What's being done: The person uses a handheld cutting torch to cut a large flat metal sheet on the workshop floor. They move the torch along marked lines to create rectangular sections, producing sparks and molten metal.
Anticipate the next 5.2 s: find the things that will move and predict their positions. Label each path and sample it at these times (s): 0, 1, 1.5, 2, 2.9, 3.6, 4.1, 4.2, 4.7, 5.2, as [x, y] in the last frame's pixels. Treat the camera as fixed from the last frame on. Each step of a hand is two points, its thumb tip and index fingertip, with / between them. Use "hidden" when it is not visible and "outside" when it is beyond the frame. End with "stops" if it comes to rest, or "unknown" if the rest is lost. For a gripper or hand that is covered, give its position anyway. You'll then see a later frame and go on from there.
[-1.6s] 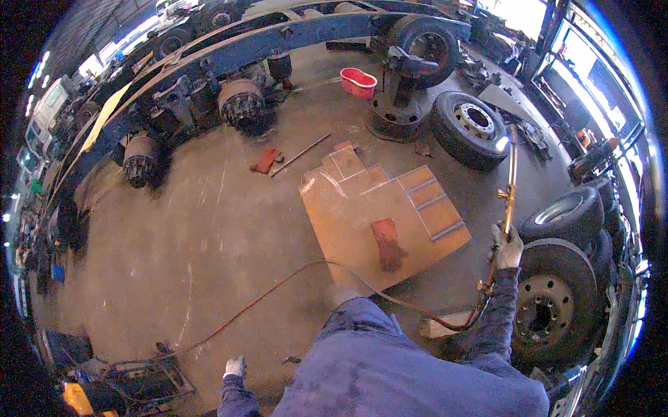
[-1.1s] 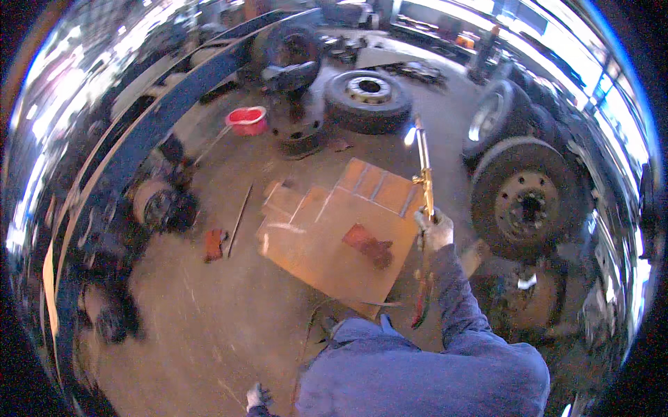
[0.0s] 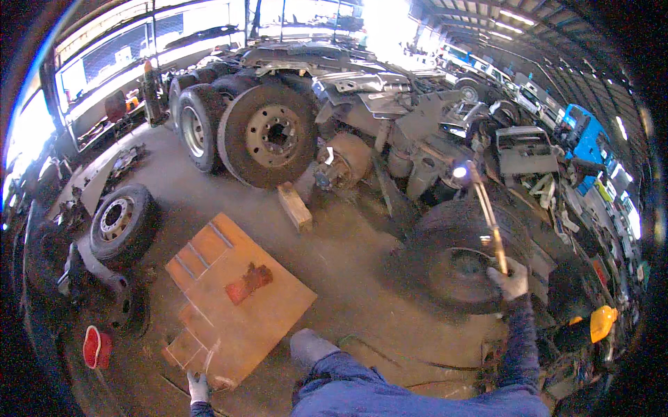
brass cutting torch with hose: [497, 242] [264, 221] [257, 230] [255, 239] [243, 236] [238, 237] [233, 241] [230, 242] stops
red leather welding glove: [248, 284] [248, 284] [248, 284] [250, 290] [221, 269] [228, 260] [244, 270] [247, 275] [232, 273] [237, 262]
left hand: [200, 377]/[189, 370] [216, 348]/[213, 348] [224, 312]/[224, 315] [240, 275]/[241, 275] [218, 269]/[219, 257] [222, 261]/[224, 260] [236, 258]/[239, 256] [238, 259]/[241, 257] [230, 261]/[231, 252] [229, 254]/[227, 248]
right hand: [491, 271]/[495, 261] [268, 240]/[275, 238] [257, 244]/[261, 244] [255, 248]/[258, 251] [241, 246]/[243, 247] [234, 256]/[241, 250] [233, 258]/[237, 254] [231, 260]/[233, 256] [227, 253]/[229, 255] [224, 253]/[228, 255]

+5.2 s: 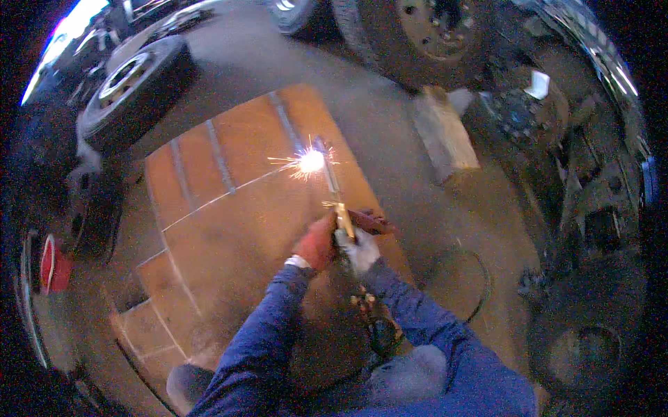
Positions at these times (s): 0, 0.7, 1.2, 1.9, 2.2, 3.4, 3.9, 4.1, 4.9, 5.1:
brass cutting torch with hose: [341, 212] hidden hidden [326, 191] [306, 204] [305, 204] [301, 205] [299, 205] [270, 219] [255, 223]
red leather welding glove: [332, 234] [327, 235] [325, 232] [299, 226] [288, 229] [286, 214] [281, 225] [284, 224] [270, 229] [261, 228]
left hand: [339, 235]/[338, 217] [327, 229]/[331, 221] [337, 225]/[343, 215] [318, 223]/[321, 213] [301, 228]/[300, 217] [288, 188]/[301, 192] [294, 211]/[293, 203] [295, 213]/[297, 205] [273, 225]/[274, 218] [260, 232]/[259, 224]

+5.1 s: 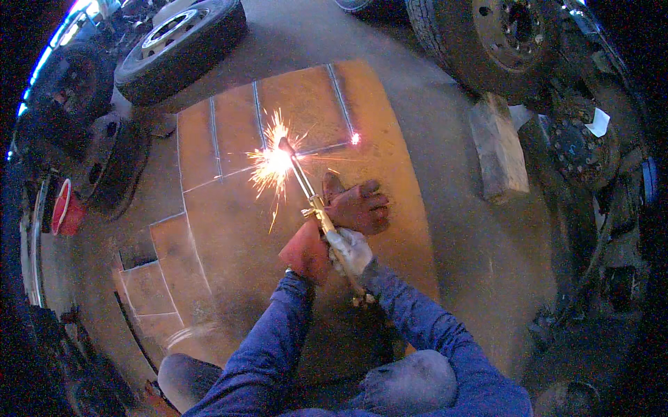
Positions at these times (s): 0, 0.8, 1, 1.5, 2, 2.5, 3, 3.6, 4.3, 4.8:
brass cutting torch with hose: [320, 214] [390, 203] [381, 204] [372, 203] [369, 197] stops
red leather welding glove: [332, 224] [358, 246] [360, 238] [352, 233] [349, 229] stops
left hand: [327, 229]/[327, 217] [379, 241]/[383, 237] [383, 226]/[390, 215] [381, 225]/[385, 220] [374, 213]/[381, 218] [373, 211]/[381, 216] [372, 213]/[380, 218] stops
right hand: [327, 233]/[327, 242] [398, 231]/[380, 234] [388, 227]/[373, 229] [378, 221]/[366, 227] [376, 212]/[363, 221] stops

